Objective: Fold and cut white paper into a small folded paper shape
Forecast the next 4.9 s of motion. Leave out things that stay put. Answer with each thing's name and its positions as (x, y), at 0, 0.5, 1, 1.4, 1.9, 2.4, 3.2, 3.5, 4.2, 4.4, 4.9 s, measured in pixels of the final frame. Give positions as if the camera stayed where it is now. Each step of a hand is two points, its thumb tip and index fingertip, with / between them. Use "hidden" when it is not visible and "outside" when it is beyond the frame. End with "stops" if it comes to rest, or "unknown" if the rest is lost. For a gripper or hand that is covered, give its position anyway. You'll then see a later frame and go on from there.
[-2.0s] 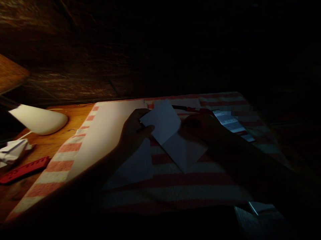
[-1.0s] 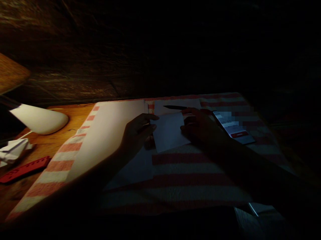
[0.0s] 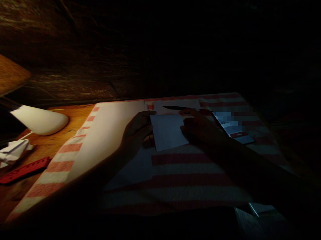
small folded white paper: (169, 132) (169, 129) (171, 124) (169, 123) (167, 130) (173, 134) (174, 129) (169, 131) (168, 133) (166, 135) (167, 137)
left hand: (155, 125)/(155, 115) (153, 124)/(153, 110) (166, 144)/(163, 120) (162, 138)/(162, 119) (154, 129)/(157, 120) (162, 131)/(161, 121) (157, 124)/(159, 126) (158, 128)/(154, 127) (156, 126)/(155, 119) (159, 128)/(155, 122) (160, 129)/(156, 123)
right hand: (180, 128)/(180, 115) (180, 127)/(181, 117) (182, 123)/(186, 120) (179, 126)/(183, 109) (177, 132)/(179, 117) (180, 131)/(179, 111) (179, 124)/(183, 118) (175, 131)/(180, 121) (181, 130)/(180, 116) (181, 131)/(176, 114) (181, 130)/(175, 121)

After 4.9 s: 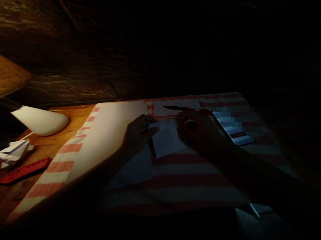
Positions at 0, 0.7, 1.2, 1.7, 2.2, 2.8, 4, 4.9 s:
small folded white paper: (167, 137) (167, 139) (168, 141) (170, 138) (169, 141) (170, 146) (172, 147) (173, 148)
left hand: (160, 129)/(156, 123) (159, 129)/(151, 132) (164, 133)/(155, 126) (162, 132)/(155, 133) (157, 132)/(157, 129) (163, 138)/(163, 136) (163, 158)/(173, 153) (166, 159)/(175, 157)
right hand: (181, 130)/(175, 121) (179, 131)/(174, 120) (178, 130)/(178, 128) (180, 124)/(181, 124) (179, 128)/(179, 127) (180, 131)/(174, 129) (186, 140)/(181, 142) (182, 142)/(181, 141)

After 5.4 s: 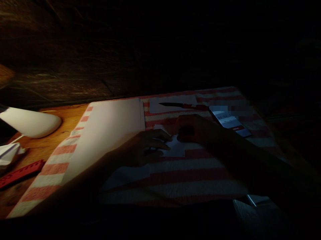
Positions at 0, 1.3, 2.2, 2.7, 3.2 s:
left hand: (164, 152)/(172, 151) (164, 152)/(173, 144) (164, 152)/(173, 146) (164, 153)/(173, 147) (162, 151)/(166, 152)
right hand: (179, 138)/(176, 134) (179, 140)/(177, 135) (178, 140)/(176, 135) (179, 141)/(177, 139) (183, 133)/(180, 133)

